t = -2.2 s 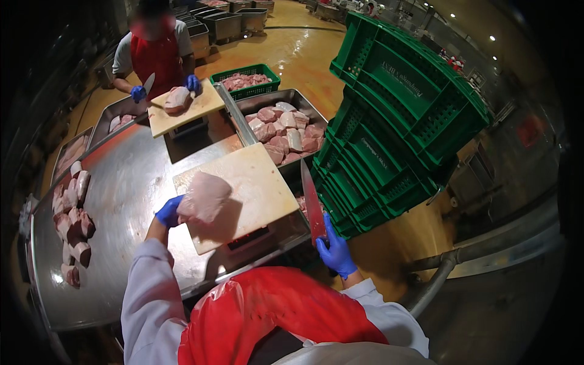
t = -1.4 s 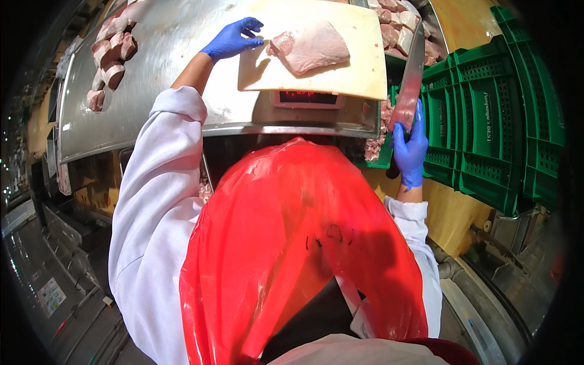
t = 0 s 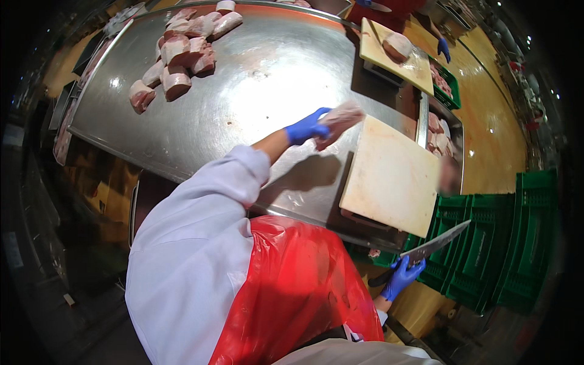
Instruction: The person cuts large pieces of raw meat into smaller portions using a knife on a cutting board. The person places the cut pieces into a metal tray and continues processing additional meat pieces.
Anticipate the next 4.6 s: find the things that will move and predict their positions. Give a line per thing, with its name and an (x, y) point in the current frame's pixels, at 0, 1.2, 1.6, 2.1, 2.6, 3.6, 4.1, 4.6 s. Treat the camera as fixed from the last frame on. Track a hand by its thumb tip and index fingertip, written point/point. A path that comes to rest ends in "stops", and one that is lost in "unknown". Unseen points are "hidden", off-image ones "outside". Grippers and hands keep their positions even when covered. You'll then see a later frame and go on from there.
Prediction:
large knife with black handle: (429, 248) (428, 183) (430, 214) (447, 237) (448, 262) (391, 169) (382, 185) (385, 198)
oblong chunk of raw pork: hidden (160, 51) (190, 90) (396, 173) (383, 166) (393, 170) (390, 175) (393, 177)
left hand: (327, 138)/(335, 116) (174, 50)/(169, 51) (188, 89)/(194, 89) (384, 182)/(404, 158) (372, 132)/(364, 97) (366, 168)/(362, 167) (365, 173)/(360, 172) (364, 177)/(359, 177)
right hand: (408, 255)/(421, 252) (409, 197)/(423, 191) (408, 226)/(422, 220) (429, 251)/(441, 244) (435, 270)/(444, 262) (384, 188)/(403, 164) (389, 214)/(391, 187) (403, 228)/(395, 203)

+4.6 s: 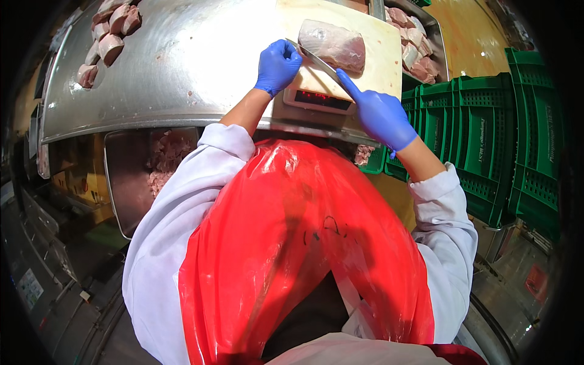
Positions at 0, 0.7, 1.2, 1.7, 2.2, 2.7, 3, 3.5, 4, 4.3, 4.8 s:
large knife with black handle: (323, 66) (385, 87) (364, 41) (316, 47) (338, 100) (305, 50) (322, 126) (394, 168) (411, 160) (375, 61) (382, 89)
oblong chunk of raw pork: (332, 46) (334, 45) (332, 49) (338, 48) (334, 46) (333, 47) (333, 47) (344, 60) (318, 47) (337, 63) (351, 72)
small meat trimming: hidden hidden hidden hidden hidden (302, 43) outside hidden hidden hidden hidden
left hand: (296, 53)/(291, 55) outside (308, 28)/(304, 30) (278, 10)/(279, 10) (311, 53)/(308, 44) (297, 39)/(296, 37) outside (418, 38)/(421, 46) (311, 24)/(305, 21) (337, 81)/(328, 78) (337, 32)/(341, 30)
right hand: (361, 102)/(337, 68) (377, 126)/(390, 92) (354, 60)/(374, 36) (307, 93)/(323, 61) (317, 140)/(344, 110) (297, 99)/(313, 69) (318, 169)/(335, 134) (367, 184)/(403, 178) (387, 174)/(404, 167) (370, 71)/(373, 61) (367, 97)/(378, 89)

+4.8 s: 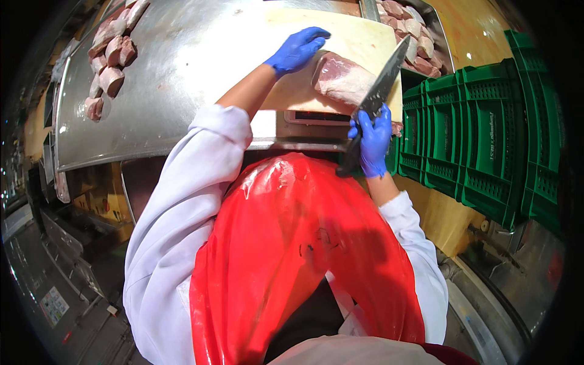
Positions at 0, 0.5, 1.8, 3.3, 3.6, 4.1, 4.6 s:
large knife with black handle: (377, 96) (344, 44) (355, 120) (373, 160) (393, 158) (397, 157) (420, 187)
oblong chunk of raw pork: (345, 80) (354, 65) (357, 66) hidden hidden hidden hidden
left hand: (322, 42)/(327, 38) (286, 45)/(279, 30) (289, 57)/(287, 58) unknown
right hand: (362, 108)/(373, 96) (349, 76)/(360, 47) (382, 176)/(373, 139) (374, 180)/(384, 158) (383, 189)/(398, 168) (388, 187)/(403, 165) (401, 215)/(418, 202)

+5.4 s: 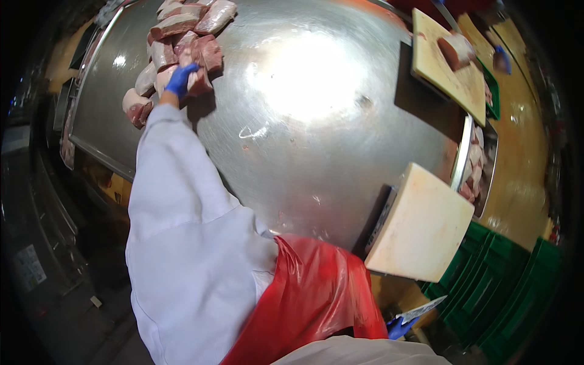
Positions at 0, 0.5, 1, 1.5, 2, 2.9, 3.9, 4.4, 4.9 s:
large knife with black handle: (420, 312) (434, 304) (441, 301) (434, 260) (412, 246) (411, 255) (427, 241) (453, 233) (416, 248)
thick chunk of raw pork: (195, 75) (438, 262) (432, 278) (432, 278) (432, 278) (428, 258) (418, 225) (432, 233) (431, 240)
left hand: (202, 64)/(202, 64) (413, 239)/(445, 218) (405, 232)/(413, 195) (388, 243)/(382, 220) (373, 245)/(364, 227) (399, 240)/(396, 240) (417, 170)/(418, 172) (427, 216)/(420, 211) (416, 207)/(414, 212)
right hand: (400, 319)/(416, 316) (421, 307)/(434, 307) (426, 302)/(436, 299) (424, 270)/(447, 257) (416, 260)/(419, 250) (417, 276)/(419, 265) (412, 251)/(439, 234) (439, 243)/(462, 228) (403, 278)/(417, 265)

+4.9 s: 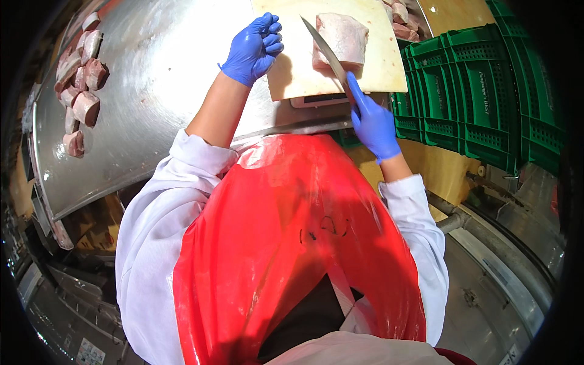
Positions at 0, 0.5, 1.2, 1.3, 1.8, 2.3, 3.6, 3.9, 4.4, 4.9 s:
large knife with black handle: (333, 62) (366, 60) (394, 104) (413, 103) (426, 131) (385, 75) (305, 55) (346, 105) (447, 126) (347, 55)
thick chunk of raw pork: (340, 42) (336, 40) (348, 44) (348, 44) (340, 50) (329, 51) (338, 50) (337, 50) (346, 54) (314, 47)
small meat trimming: hidden hidden hidden hidden hidden hidden (305, 67) (276, 47) hidden hidden
left hand: (267, 15)/(275, 21) (319, 57)/(307, 56) (282, 43)/(278, 44) (334, 29)/(323, 21) (353, 63)/(366, 45) (304, 57)/(290, 48) (302, 70)/(300, 67) (270, 46)/(268, 45) (343, 50)/(352, 41) (317, 18)/(323, 21)
right hand: (355, 108)/(349, 76) (370, 104)/(379, 72) (414, 141)/(411, 112) (418, 139)/(427, 110) (413, 153)/(434, 136) (379, 104)/(400, 77) (340, 105)/(325, 68) (379, 157)/(367, 124) (429, 147)/(454, 131) (339, 71)/(348, 57)

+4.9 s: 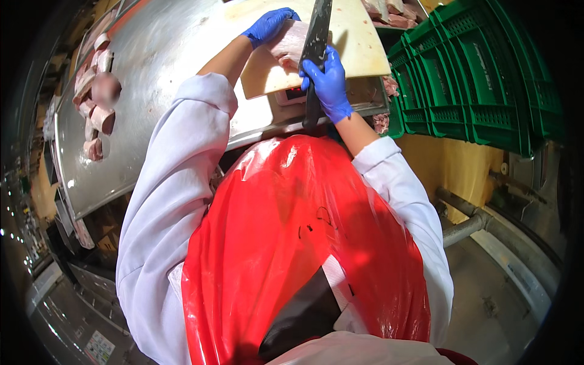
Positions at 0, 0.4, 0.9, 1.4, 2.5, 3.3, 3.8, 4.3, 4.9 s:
large knife with black handle: (316, 46) (318, 14) (295, 80) (299, 46) (274, 53) (280, 62) (272, 47) (374, 124) (400, 115)
thick chunk of raw pork: (292, 46) (295, 43) (299, 41) (301, 40) (305, 42) (304, 42) (308, 41) (307, 51) hidden
small meat trimming: hidden hidden hidden hidden (278, 61) (279, 68) (281, 68) (330, 10) hidden
left hand: (291, 17)/(299, 19) (232, 63)/(231, 47) (227, 52)/(222, 41) (279, 65)/(276, 61) (272, 72)/(271, 67) (280, 73)/(279, 65) (281, 73)/(280, 67) (330, 24)/(317, 3) outside
right hand: (309, 62)/(318, 48) (315, 30)/(322, 12) (322, 127)/(310, 91) (311, 94)/(316, 56) (298, 109)/(292, 68) (311, 118)/(300, 78) (301, 94)/(292, 60) (381, 170)/(388, 138) (396, 154)/(412, 127)

